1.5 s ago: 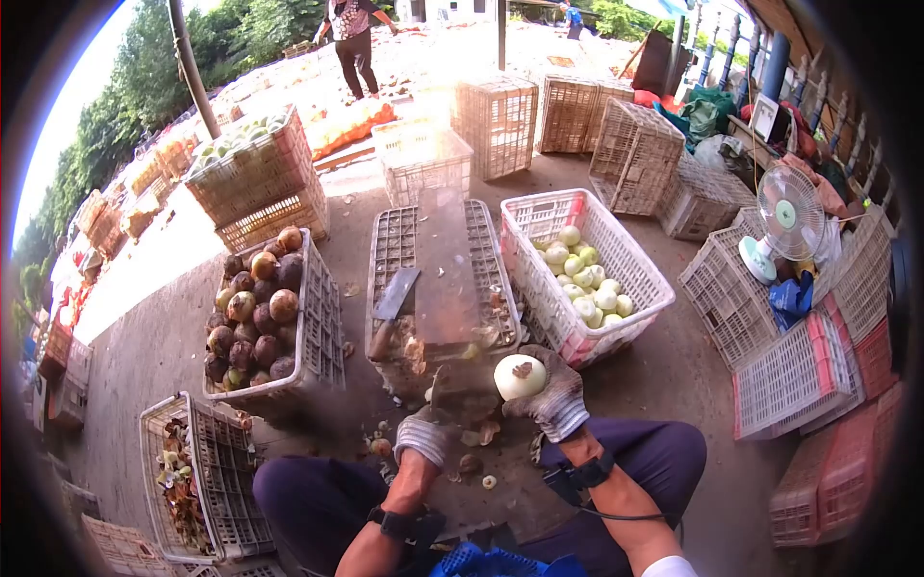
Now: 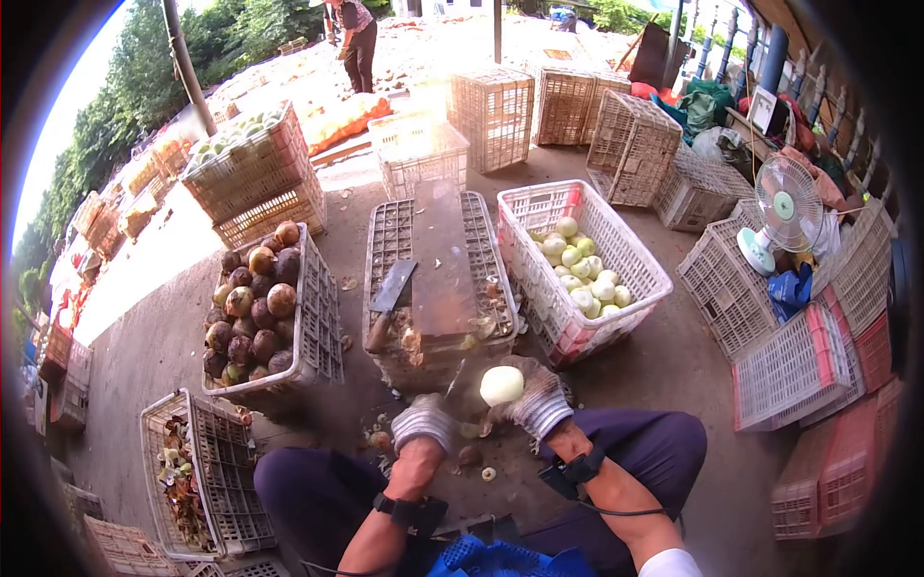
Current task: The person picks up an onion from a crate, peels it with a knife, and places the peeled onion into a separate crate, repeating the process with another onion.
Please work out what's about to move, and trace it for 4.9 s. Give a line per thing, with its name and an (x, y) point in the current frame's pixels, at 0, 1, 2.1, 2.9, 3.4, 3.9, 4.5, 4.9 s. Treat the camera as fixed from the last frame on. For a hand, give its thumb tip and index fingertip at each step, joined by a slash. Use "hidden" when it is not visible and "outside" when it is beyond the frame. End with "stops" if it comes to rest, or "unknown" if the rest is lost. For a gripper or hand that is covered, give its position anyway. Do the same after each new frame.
large onion with golden-brown skin: hidden hidden (275, 327) (387, 404) (457, 390) (468, 378) (493, 399) (489, 406)
small wooden-handled knife: (452, 385) (226, 313) (272, 305) (343, 379) (430, 433) (454, 418) (449, 429) (432, 418)
left hand: (450, 420)/(442, 416) (243, 359)/(232, 346) (265, 330)/(260, 333) (359, 406)/(355, 392) (432, 454)/(419, 454) (456, 449)/(441, 435) (432, 439)/(429, 430) (446, 453)/(445, 445)
right hand: (488, 408)/(505, 366) (491, 333)/(489, 333) (392, 383)/(397, 372) (405, 400)/(381, 389) (459, 403)/(456, 375) (457, 397)/(469, 363) (493, 412)/(488, 393) (507, 399)/(482, 387)

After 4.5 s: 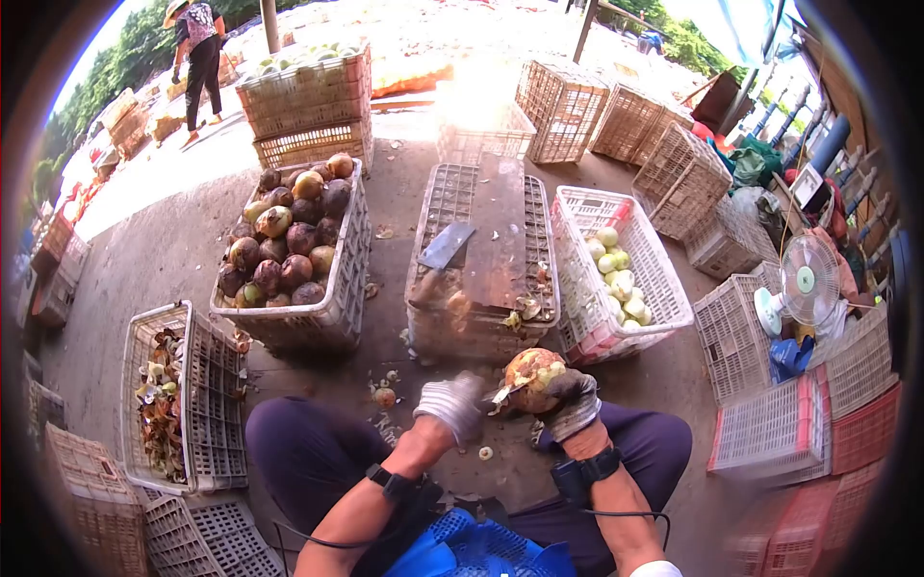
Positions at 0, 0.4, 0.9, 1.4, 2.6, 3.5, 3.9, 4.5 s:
large onion with golden-brown skin: (534, 379) (536, 385) (511, 404) (508, 407) (524, 289) (516, 281) (515, 271) (514, 270)
small wooden-handled knife: (489, 400) (484, 385) (472, 360) (454, 355) (466, 279) (455, 278) stops
low folding stool: hidden hidden hidden hidden hidden (453, 473) (449, 467) (477, 445)
left hand: (478, 406)/(475, 396) (501, 422)/(497, 414) (482, 399)/(480, 382) (475, 407)/(474, 370) (457, 291)/(453, 288) (471, 519)/(472, 515) (471, 527)/(469, 531) (491, 503)/(491, 505)
right hand: (532, 391)/(529, 372) (558, 381)/(531, 365) (525, 407)/(505, 390) (506, 435)/(500, 380) (510, 303)/(529, 275) (512, 291)/(515, 275) (520, 289)/(515, 287) (513, 285)/(513, 289)

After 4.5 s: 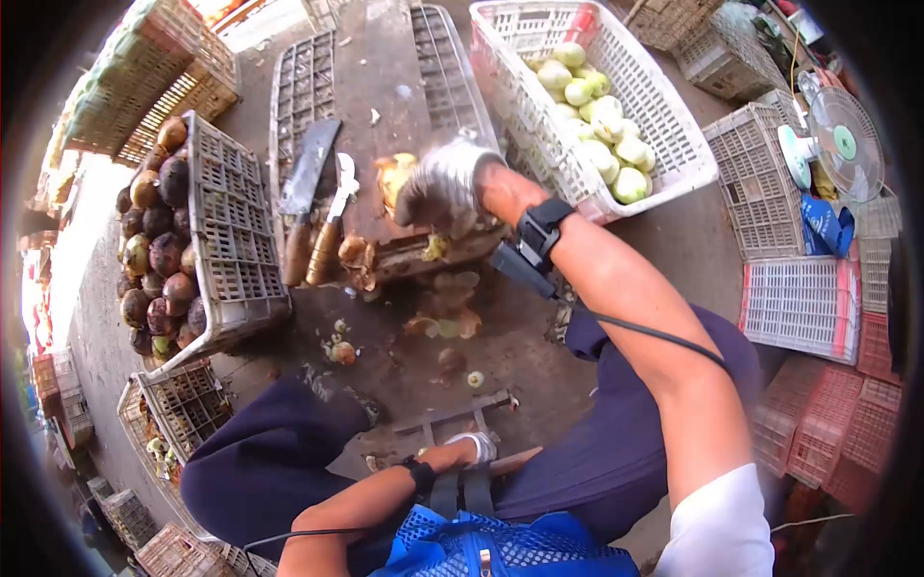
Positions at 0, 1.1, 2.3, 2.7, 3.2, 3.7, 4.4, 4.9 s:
large onion with golden-brown skin: (400, 183) (422, 174) (539, 189) (522, 157) (515, 137) (522, 119) (400, 134) (409, 130)
small wooden-handled knife: (333, 215) (333, 215) (333, 215) (333, 215) (324, 198) (309, 186) (274, 184) (274, 184)
broad steel cleaver: (308, 179) (308, 179) (308, 179) (308, 179) (297, 166) (282, 163) (279, 167) (356, 138)
overturned plastic crate: (387, 144) (387, 144) (387, 144) (387, 144) (365, 124) stops
wooden cutting board: (381, 115) (381, 115) (381, 115) (381, 115) (367, 93) (349, 86) stops
low folding stool: (440, 436) (487, 391) (428, 412) stops
left hand: (490, 458)/(492, 454) (497, 380)/(505, 377) (470, 281)/(472, 278) (374, 281)/(381, 284) (283, 226)/(285, 216) (257, 200)/(257, 204) (299, 214)/(286, 208) (362, 210)/(352, 195)
right hand: (404, 215)/(412, 214) (443, 206)/(428, 183) (574, 193)/(558, 179) (536, 159)/(512, 152) (522, 126)/(509, 123) (529, 102)/(524, 98) (373, 163)/(401, 110) (391, 136)/(409, 103)

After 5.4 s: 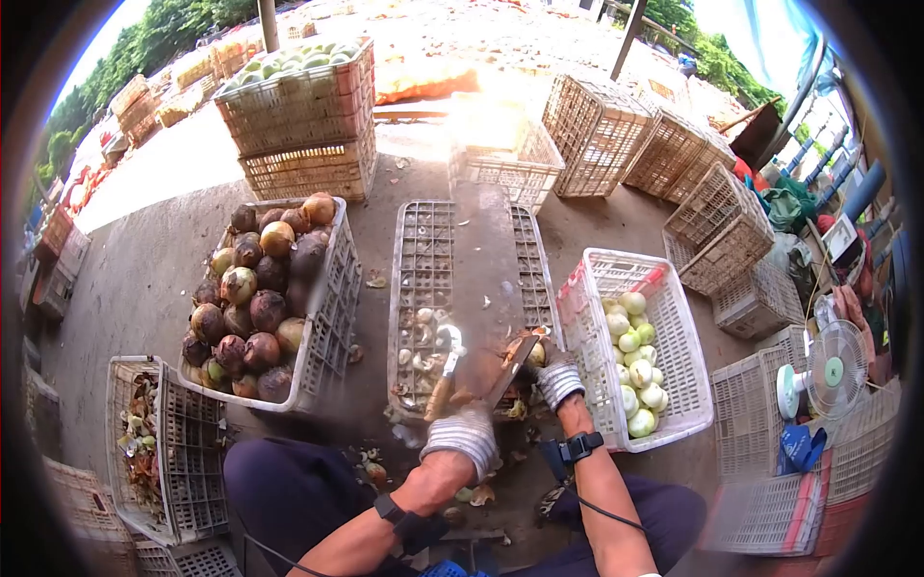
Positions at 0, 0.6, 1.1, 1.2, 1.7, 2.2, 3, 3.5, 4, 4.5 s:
large onion with golden-brown skin: (528, 352) (527, 356) (527, 367) (527, 366) (527, 354) (529, 355) (530, 361) (564, 354) (585, 422) (590, 429)
small wooden-handled knife: (448, 369) (448, 369) (448, 369) (448, 369) (448, 369) (448, 369) (448, 369) (448, 369) (448, 369) (521, 399)
broad steel cleaver: (510, 372) (507, 359) (477, 332) (477, 332) (511, 375) (516, 367) (497, 335) (436, 311) (428, 323) (433, 329)
left hand: (483, 433)/(478, 418) (498, 402)/(496, 398) (474, 404)/(481, 387) (476, 406)/(482, 387) (492, 436)/(484, 417) (493, 421)/(492, 411) (496, 386)/(492, 376) (432, 357)/(426, 338) (456, 386)/(441, 361) (523, 429)/(519, 417)
right hand: (521, 362)/(535, 338) (514, 366)/(534, 337) (521, 384)/(533, 352) (521, 377)/(534, 350) (520, 365)/(539, 346) (521, 363)/(541, 345) (530, 372)/(540, 346) (592, 363)/(576, 329) (602, 453)/(599, 398) (593, 441)/(584, 406)

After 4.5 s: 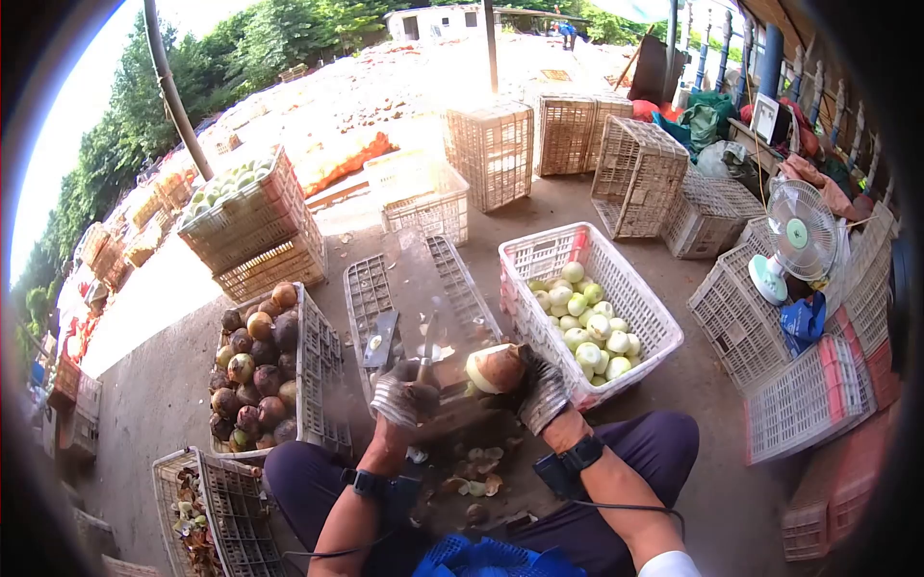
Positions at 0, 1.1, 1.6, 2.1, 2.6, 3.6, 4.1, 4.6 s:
large onion with golden-brown skin: (497, 369) (465, 401) (503, 369) (503, 371) (484, 377) (497, 370) stops
small wooden-handled knife: (424, 361) (442, 386) (477, 405) (465, 394) (457, 393) (466, 412) (467, 410) (451, 399)
left hand: (433, 381)/(433, 376) (454, 415)/(441, 395) (464, 427)/(462, 416) (467, 425)/(456, 413) (468, 423)/(462, 419) (472, 434)/(457, 429) (464, 432)/(456, 428) (479, 441)/(467, 448)
right hand: (499, 376)/(488, 355) (469, 419)/(459, 380) (503, 389)/(507, 386) (510, 387)/(509, 363) (496, 388)/(484, 354) (483, 407)/(494, 345) (488, 406)/(501, 348) (491, 403)/(506, 348)

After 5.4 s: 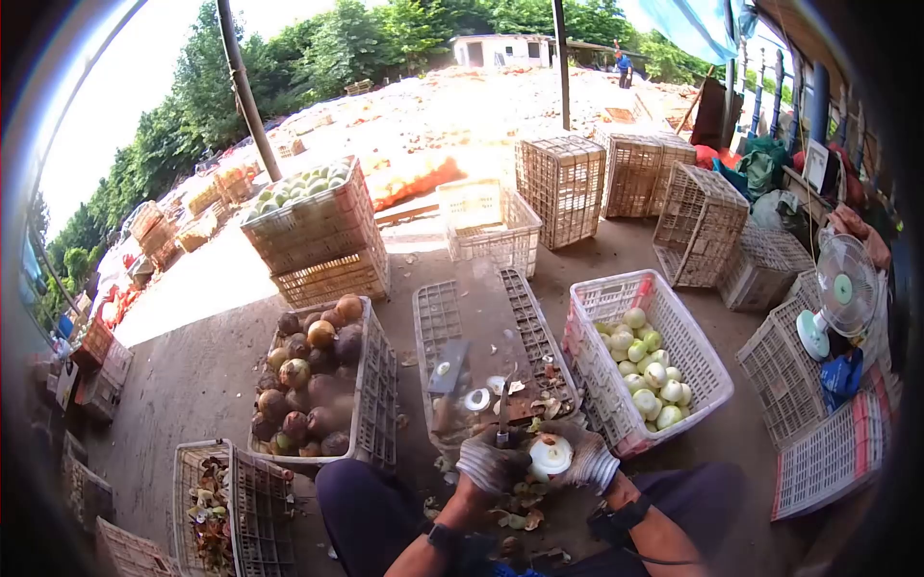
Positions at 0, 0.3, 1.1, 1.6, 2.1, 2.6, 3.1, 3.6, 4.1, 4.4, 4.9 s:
large onion with golden-brown skin: (549, 456) (548, 458) (557, 445) (549, 440) (546, 447) (546, 448) (550, 453) (570, 433) stops
small wooden-handled knife: (502, 418) (502, 417) (518, 421) (526, 424) (522, 427) (520, 425) (499, 422) (525, 427) (534, 457) (535, 460) (530, 449)
left hand: (527, 453)/(523, 438) (525, 459)/(520, 441) (536, 461)/(534, 445) (533, 454)/(528, 433) (524, 444)/(523, 431) (533, 446)/(529, 431) (515, 445)/(505, 433) (527, 456)/(519, 446) (525, 470)/(517, 462) (522, 476)/(512, 468) (514, 470)/(508, 464)
right hand: (542, 482)/(546, 426) (541, 486)/(541, 430) (565, 468)/(552, 415) (534, 461)/(541, 422) (538, 465)/(550, 420) (539, 459)/(550, 420) (550, 483)/(552, 422) (570, 454)/(569, 419) (571, 457)/(573, 399) (576, 460)/(577, 399) (577, 466)/(568, 405)

